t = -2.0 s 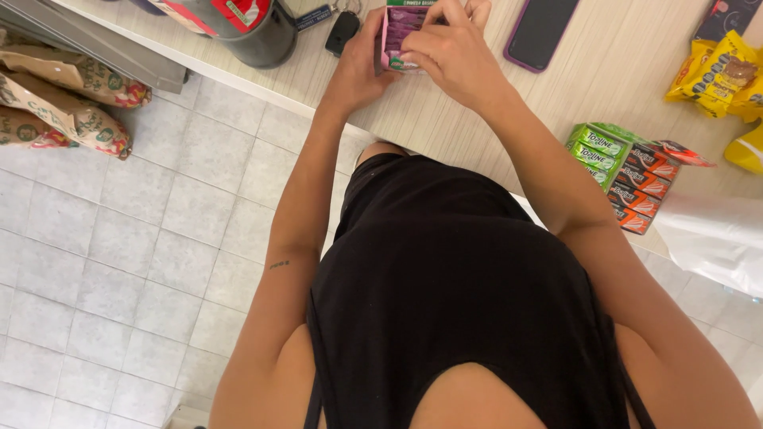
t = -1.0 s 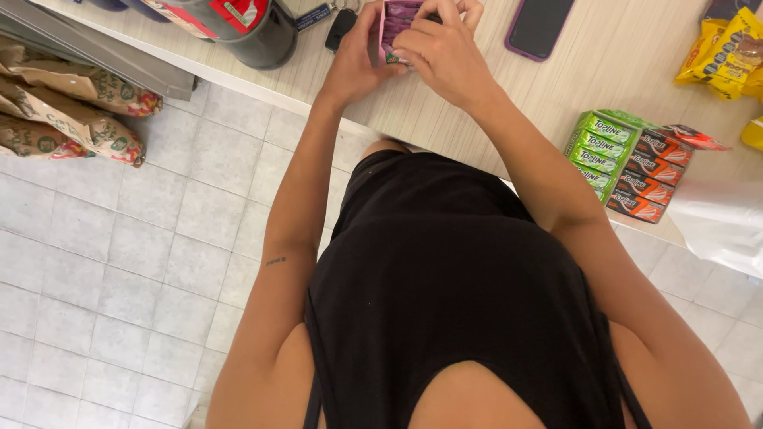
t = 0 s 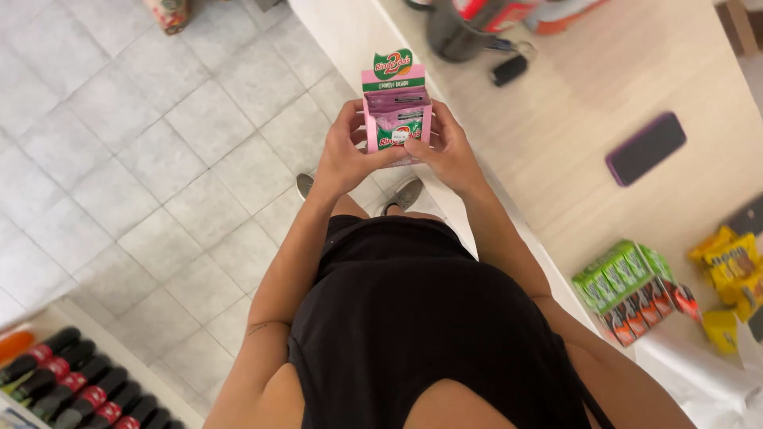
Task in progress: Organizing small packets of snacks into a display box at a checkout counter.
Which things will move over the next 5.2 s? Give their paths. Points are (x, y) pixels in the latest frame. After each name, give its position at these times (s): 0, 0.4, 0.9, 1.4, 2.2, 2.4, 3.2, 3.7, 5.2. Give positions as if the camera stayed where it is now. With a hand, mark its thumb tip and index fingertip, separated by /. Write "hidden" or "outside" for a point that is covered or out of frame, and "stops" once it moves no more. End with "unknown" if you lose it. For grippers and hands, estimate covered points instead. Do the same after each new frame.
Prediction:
pink display box of packets: (397, 119) (137, 124) outside outside outside outside outside outside outside
left hand: (409, 155)/(380, 106) (115, 175)/(53, 135) outside outside outside outside outside outside outside
right hand: (403, 142)/(414, 99) (107, 160)/(88, 117) outside outside outside outside outside outside outside

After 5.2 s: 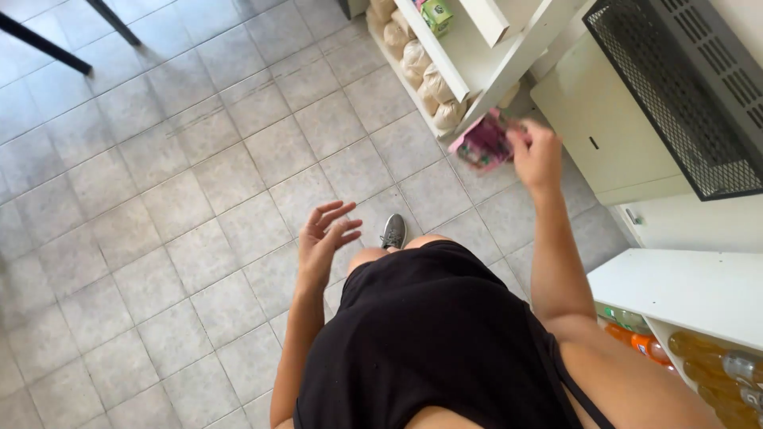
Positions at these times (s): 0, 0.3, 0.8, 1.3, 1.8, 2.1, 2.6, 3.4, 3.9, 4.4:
pink display box of packets: (483, 142) outside (509, 6) outside outside outside hidden hidden hidden hidden
pink display box of packets: hidden outside outside outside (458, 10) (489, 85) (536, 307) outside outside outside
left hand: (347, 223)/(343, 203) (345, 87)/(346, 82) outside outside outside (497, 8)/outside (553, 307)/(599, 317) outside outside outside
right hand: (506, 133)/(513, 128) outside outside outside outside (546, 20)/(538, 23) (577, 306)/(612, 348) outside outside outside

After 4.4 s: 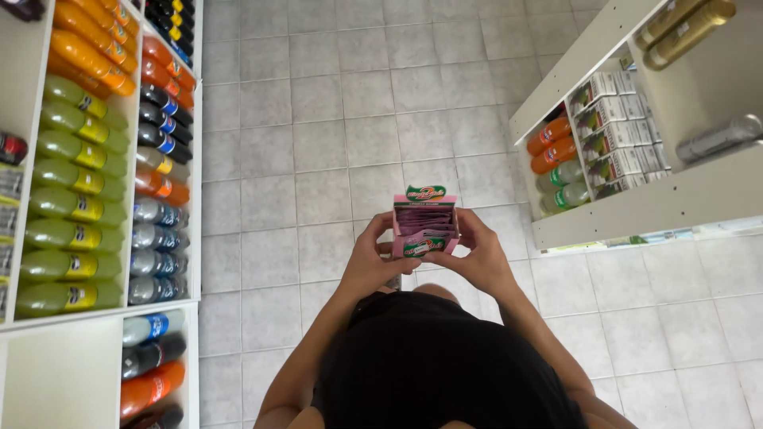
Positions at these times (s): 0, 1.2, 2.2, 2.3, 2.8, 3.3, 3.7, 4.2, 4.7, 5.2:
pink display box of packets: (424, 225) outside outside outside outside outside outside outside outside outside
left hand: (423, 264)/(406, 217) outside outside outside outside outside outside outside outside outside
right hand: (423, 261)/(438, 216) outside outside outside outside outside outside outside outside outside

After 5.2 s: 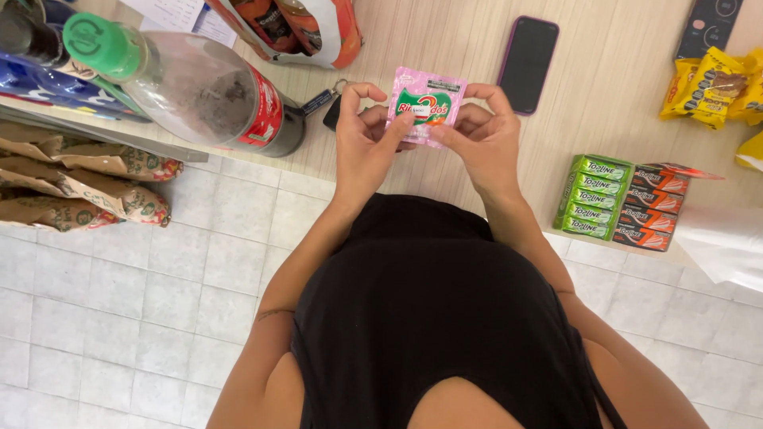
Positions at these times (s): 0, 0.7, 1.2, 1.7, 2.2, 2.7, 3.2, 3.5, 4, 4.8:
pink packet with green logo: (426, 107) (436, 135) (426, 135) (426, 135) (426, 135) hidden hidden hidden hidden hidden
pink packet with green logo: hidden hidden hidden (352, 163) (363, 167) (350, 182) (408, 153) (423, 141) (420, 134) (420, 134)
left hand: (413, 114)/(384, 98) (377, 142)/(373, 141) (382, 138)/(366, 141) (375, 126)/(366, 139) (400, 157)/(375, 148) (378, 152)/(377, 144) (376, 123)/(377, 112) (370, 130)/(365, 137) (353, 134)/(372, 146) (398, 150)/(393, 143)
right hand: (425, 132)/(458, 90) (448, 145)/(470, 117) (437, 126)/(446, 117) (421, 137)/(432, 120) (417, 141)/(423, 144) (426, 146)/(443, 136) (449, 132)/(465, 108) (441, 131)/(458, 113) (445, 129)/(461, 112) (423, 135)/(432, 145)

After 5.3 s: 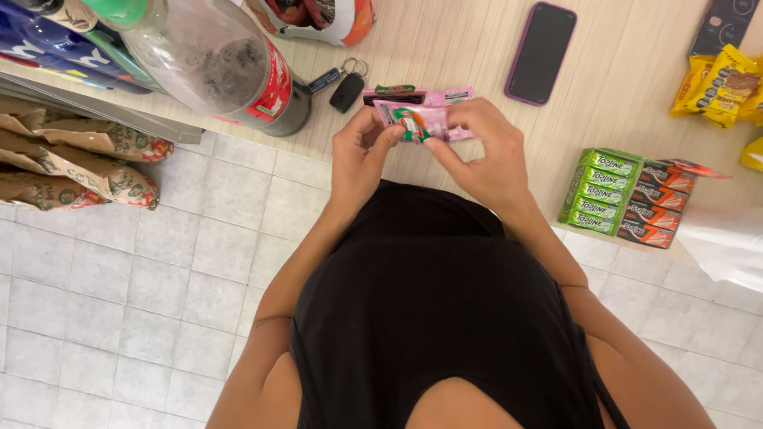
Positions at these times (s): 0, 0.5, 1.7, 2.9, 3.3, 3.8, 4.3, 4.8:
pink display box of packets: (392, 98) (392, 98) (392, 98) (392, 98) (392, 98) (392, 98) (392, 98) (403, 118)
pink packet with green logo: (414, 123) (468, 115) (450, 109) (450, 109) hidden hidden hidden hidden
pink packet with green logo: hidden hidden hidden (440, 141) (463, 111) (448, 115) stops
left hand: (406, 124)/(402, 125) (387, 97)/(390, 101) (374, 94)/(391, 109) (417, 117)/(422, 117) (373, 90)/(391, 99) (369, 102)/(381, 123) (373, 100)/(383, 120) (366, 95)/(386, 107)
right hand: (424, 135)/(441, 124) (471, 118)/(490, 87) (463, 113)/(476, 94) (464, 126)/(486, 105) (470, 111)/(492, 89) (457, 121)/(483, 91) (416, 142)/(433, 76) (411, 137)/(421, 77)

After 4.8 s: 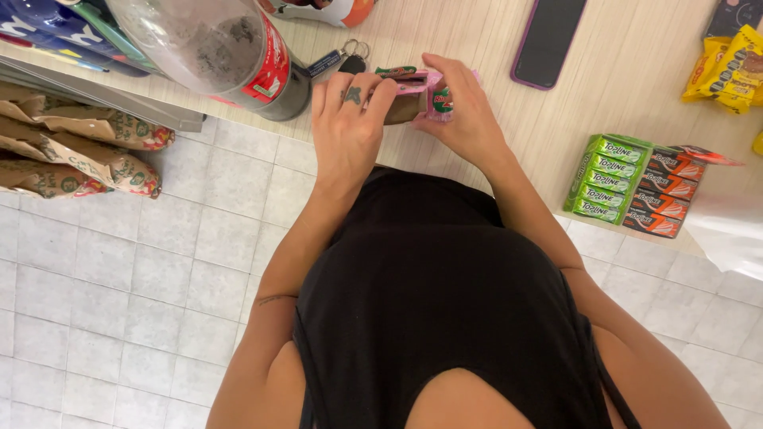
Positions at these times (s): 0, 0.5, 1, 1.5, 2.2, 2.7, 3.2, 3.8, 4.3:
pink packet with green logo: (408, 82) (430, 115) (453, 108) (475, 90) (447, 100) (447, 100) (447, 100) (447, 100) hidden
pink packet with green logo: hidden hidden hidden hidden hidden (412, 82) (429, 120) (450, 110) (464, 95)
left hand: (366, 79)/(387, 91) (432, 126)/(430, 120) (428, 100)/(426, 101) (380, 63)/(384, 75) (367, 91)/(382, 112) (381, 82)/(382, 87) (431, 124)/(430, 119) (405, 92)/(411, 101) (375, 77)/(377, 94)
right hand: (413, 123)/(423, 61) (430, 122)/(444, 121) (464, 103)/(475, 96) (483, 85)/(495, 73) (411, 124)/(423, 66) (398, 137)/(428, 58) (432, 127)/(446, 117) (456, 112)/(468, 92) (477, 98)/(493, 80)

